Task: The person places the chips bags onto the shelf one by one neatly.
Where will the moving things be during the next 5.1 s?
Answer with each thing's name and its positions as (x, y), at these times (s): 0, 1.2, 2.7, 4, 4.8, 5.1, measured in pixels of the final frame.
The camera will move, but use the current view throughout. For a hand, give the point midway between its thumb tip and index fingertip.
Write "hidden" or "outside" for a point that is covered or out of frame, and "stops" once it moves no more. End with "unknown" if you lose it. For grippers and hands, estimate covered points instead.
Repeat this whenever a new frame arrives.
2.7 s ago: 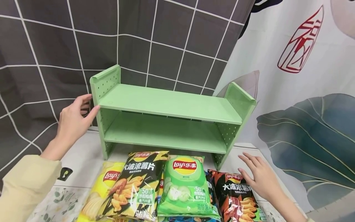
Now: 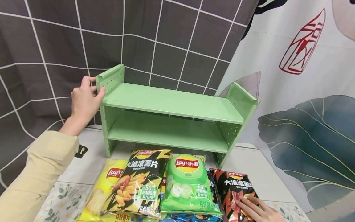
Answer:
red and black Lay's chips bag: (239, 196) (245, 189) (221, 151) (168, 103) (147, 98) (142, 98)
right hand: (239, 217) (258, 209) (245, 166) (180, 104) (154, 97) (148, 96)

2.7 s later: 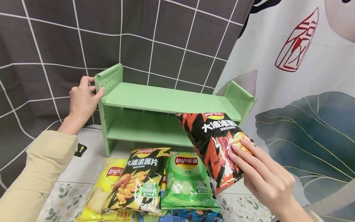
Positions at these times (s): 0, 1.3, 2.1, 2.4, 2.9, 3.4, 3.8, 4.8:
red and black Lay's chips bag: (219, 147) (167, 101) (146, 97) (141, 96) (137, 95) (136, 94) (134, 92) (132, 90)
right hand: (243, 160) (179, 102) (153, 96) (147, 95) (144, 92) (143, 96) (139, 101) (143, 96)

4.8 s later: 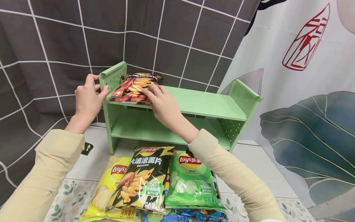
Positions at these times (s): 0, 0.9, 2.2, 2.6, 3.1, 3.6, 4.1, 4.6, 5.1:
right hand: (147, 95) (149, 96) (157, 105) (168, 115) (181, 131) (188, 156) (195, 172) (196, 188) (191, 195)

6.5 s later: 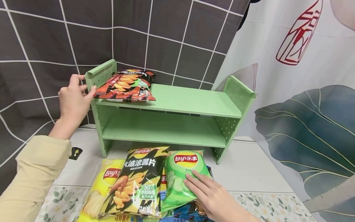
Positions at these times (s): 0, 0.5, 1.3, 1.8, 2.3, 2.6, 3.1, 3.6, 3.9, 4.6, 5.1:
green Lay's chips bag: (186, 179) (187, 175) (191, 170) (196, 168) (201, 166) (204, 163) (207, 159) (208, 148) (205, 134) (196, 112) (187, 99)
right hand: (191, 190) (194, 182) (204, 174) (209, 174) (217, 173) (221, 172) (227, 170) (231, 160) (228, 146) (213, 120) (201, 104)

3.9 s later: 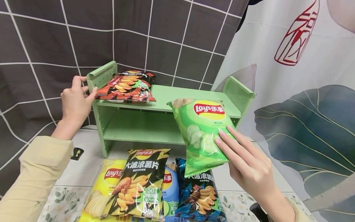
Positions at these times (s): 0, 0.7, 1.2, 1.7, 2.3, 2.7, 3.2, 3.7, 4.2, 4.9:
green Lay's chips bag: (205, 134) (195, 112) (187, 100) (183, 97) (182, 99) (182, 97) (180, 95) (178, 92) (173, 91) (171, 88)
right hand: (227, 145) (212, 120) (200, 104) (197, 101) (190, 107) (190, 109) (187, 108) (186, 102) (181, 101) (179, 94)

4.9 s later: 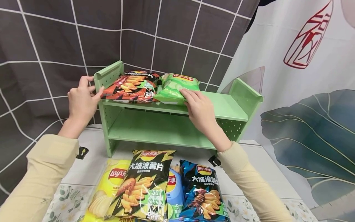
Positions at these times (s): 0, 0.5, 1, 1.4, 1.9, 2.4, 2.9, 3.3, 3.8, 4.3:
right hand: (185, 95) (182, 100) (181, 101) (182, 106) (194, 118) (201, 150) (204, 170) (201, 193) (199, 205) (199, 213)

